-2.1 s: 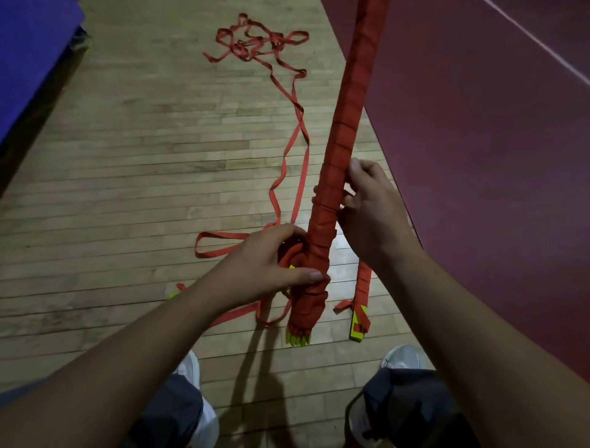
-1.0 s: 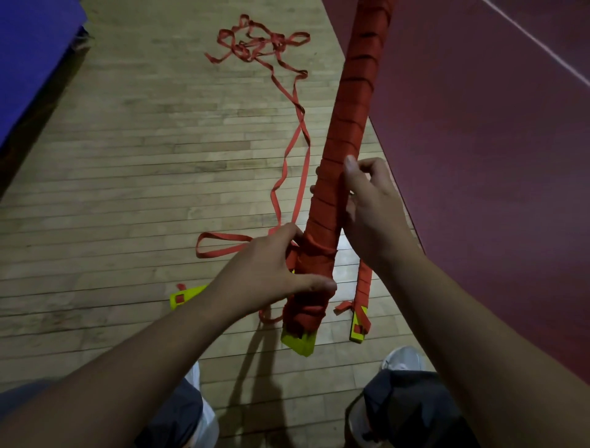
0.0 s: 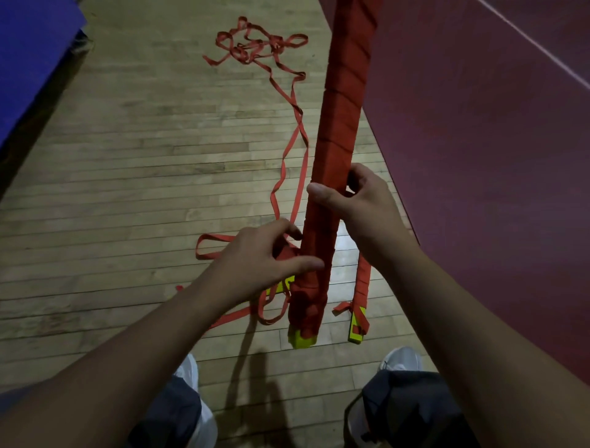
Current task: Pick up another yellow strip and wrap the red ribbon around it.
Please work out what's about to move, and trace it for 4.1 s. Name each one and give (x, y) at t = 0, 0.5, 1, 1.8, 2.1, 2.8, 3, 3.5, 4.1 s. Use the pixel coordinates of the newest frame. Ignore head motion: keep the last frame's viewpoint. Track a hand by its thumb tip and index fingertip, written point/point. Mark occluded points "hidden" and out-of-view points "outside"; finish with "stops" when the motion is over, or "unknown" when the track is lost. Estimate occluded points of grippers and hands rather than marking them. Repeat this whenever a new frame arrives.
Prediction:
yellow strip bundle wrapped in red ribbon: (332, 166) (319, 186) (328, 176) (330, 183) (337, 173) (318, 177) (319, 185) (330, 177) (316, 193)
left hand: (322, 264)/(302, 242) (312, 269)/(317, 249) (299, 246)/(292, 247) (307, 266)/(313, 252) (288, 252)/(287, 256) (293, 246)/(304, 229) (293, 252)/(307, 237) (312, 252)/(298, 235) (296, 246)/(307, 233)
right hand: (311, 187)/(323, 176) (335, 167)/(318, 166) (329, 174)/(331, 167) (352, 154)/(312, 169) (341, 169)/(327, 170) (341, 162)/(328, 172) (342, 164)/(305, 172) (322, 174)/(328, 187) (342, 169)/(318, 178)

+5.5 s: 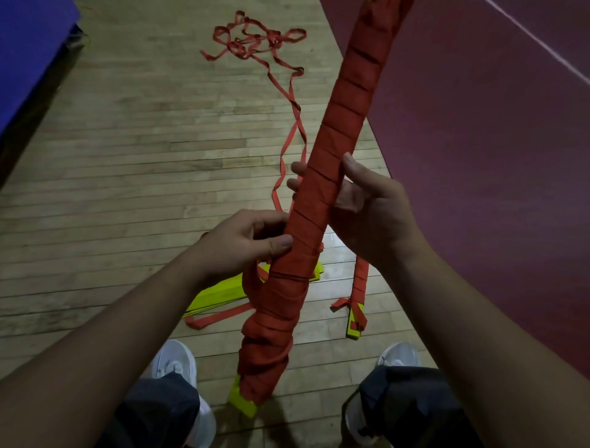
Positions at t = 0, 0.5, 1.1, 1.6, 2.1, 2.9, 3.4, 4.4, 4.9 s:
yellow strip bundle wrapped in red ribbon: (315, 199) (324, 189) (314, 187) (316, 211) (309, 206) (277, 184) (262, 188) (280, 174) (254, 175)
left hand: (291, 240)/(307, 232) (283, 241)/(281, 246) (300, 247)/(298, 231) (289, 251)/(291, 253) (311, 259)/(292, 240) (272, 194)/(277, 191) (269, 191)/(257, 212) (248, 187)/(252, 194) (257, 171)/(254, 186)
right hand: (338, 156)/(308, 163) (325, 171)/(317, 173) (339, 161)/(326, 175) (330, 170)/(311, 184) (309, 183)/(322, 187) (286, 211)/(288, 220) (279, 220)/(291, 218) (286, 211)/(290, 204) (266, 209)/(282, 215)

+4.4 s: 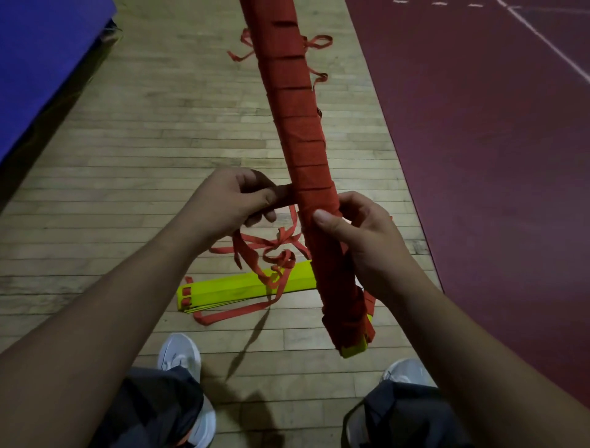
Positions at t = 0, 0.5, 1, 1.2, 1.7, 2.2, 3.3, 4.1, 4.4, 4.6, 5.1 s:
yellow strip bundle wrapped in red ribbon: (312, 180) (286, 179) (306, 183) (313, 181) (295, 199) (303, 193) (299, 201) (310, 199) (306, 212) (305, 216) (312, 232)
left hand: (277, 191)/(280, 198) (289, 176)/(284, 189) (283, 191)/(291, 194) (280, 191)/(278, 204) (301, 189)/(284, 200) (301, 190)/(302, 186) (298, 186)/(296, 185) (296, 185)/(285, 199) (307, 197)/(294, 204) (288, 196)/(286, 204) (285, 188)/(278, 197)
right hand: (315, 218)/(318, 211) (295, 214)/(310, 220) (315, 212)/(307, 214) (314, 213)/(324, 214) (301, 225)/(317, 223) (326, 192)/(305, 216) (317, 194)/(314, 211) (315, 201)/(300, 220) (304, 215)/(310, 216) (317, 214)/(309, 218) (323, 206)/(324, 215)

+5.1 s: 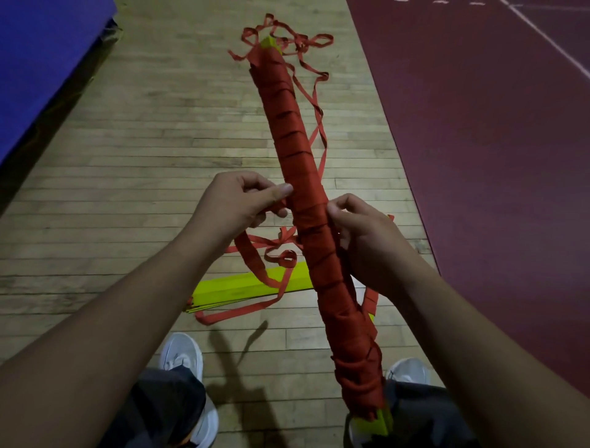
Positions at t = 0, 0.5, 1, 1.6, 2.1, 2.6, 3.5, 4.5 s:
yellow strip bundle wrapped in red ribbon: (315, 231) (318, 253) (314, 225) (312, 230) (324, 246) (322, 255) (320, 243) (319, 250)
left hand: (289, 187)/(281, 196) (293, 188)/(291, 202) (299, 190)/(287, 191) (299, 186)/(292, 192) (291, 191)/(280, 192) (299, 184)/(284, 207) (294, 193)/(280, 198) (290, 174)/(287, 182)
right hand: (327, 205)/(328, 214) (296, 226)/(298, 231) (326, 197)/(301, 212) (308, 210)/(302, 227) (318, 204)/(307, 224) (311, 216)/(306, 237) (326, 195)/(297, 220) (317, 197)/(291, 222)

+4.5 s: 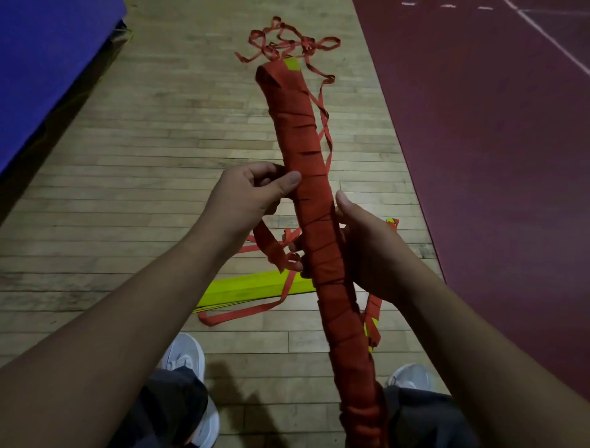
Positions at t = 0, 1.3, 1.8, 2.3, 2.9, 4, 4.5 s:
yellow strip bundle wrapped in red ribbon: (325, 254) (334, 242) (334, 230) (341, 252) (327, 226) (339, 243) (366, 248)
left hand: (297, 177)/(294, 185) (306, 177)/(303, 178) (294, 180)/(299, 172) (304, 179)/(302, 186) (285, 173)/(284, 179) (308, 182)/(307, 179) (344, 190)/(335, 191)
right hand: (324, 200)/(298, 226) (340, 199)/(306, 226) (319, 210)/(329, 221) (307, 224)/(334, 221) (323, 211)/(307, 232) (343, 196)/(306, 224) (343, 209)/(336, 214)

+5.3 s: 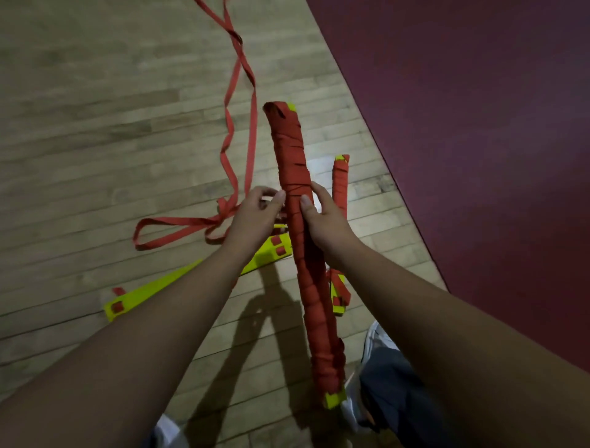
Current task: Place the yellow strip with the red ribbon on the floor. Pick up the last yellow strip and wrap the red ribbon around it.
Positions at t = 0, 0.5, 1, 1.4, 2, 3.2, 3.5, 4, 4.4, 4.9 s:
yellow strip bundle wrapped in red ribbon: (308, 249) (320, 251) stops
stack of yellow strips threaded with red ribbon: (189, 275) (189, 275) (189, 275) (201, 267) (213, 251) outside outside (119, 431) (121, 416) (124, 419)
left hand: (283, 194)/(281, 196) (316, 252)/(309, 235) (292, 241)/(294, 229) (248, 261)/(238, 242) (232, 238)/(224, 227) (141, 329)/(143, 288) (112, 297)/(119, 278) (112, 323)/(94, 279) (99, 289)/(86, 250) (131, 303)/(113, 239)
right hand: (301, 195)/(302, 182) (317, 212)/(320, 204) (327, 222)/(326, 214) (270, 241)/(284, 242) (260, 218)/(270, 209) (209, 338)/(212, 287) (235, 285)/(224, 269) (287, 250)/(279, 241) (282, 240)/(292, 236) (265, 241)/(277, 238)

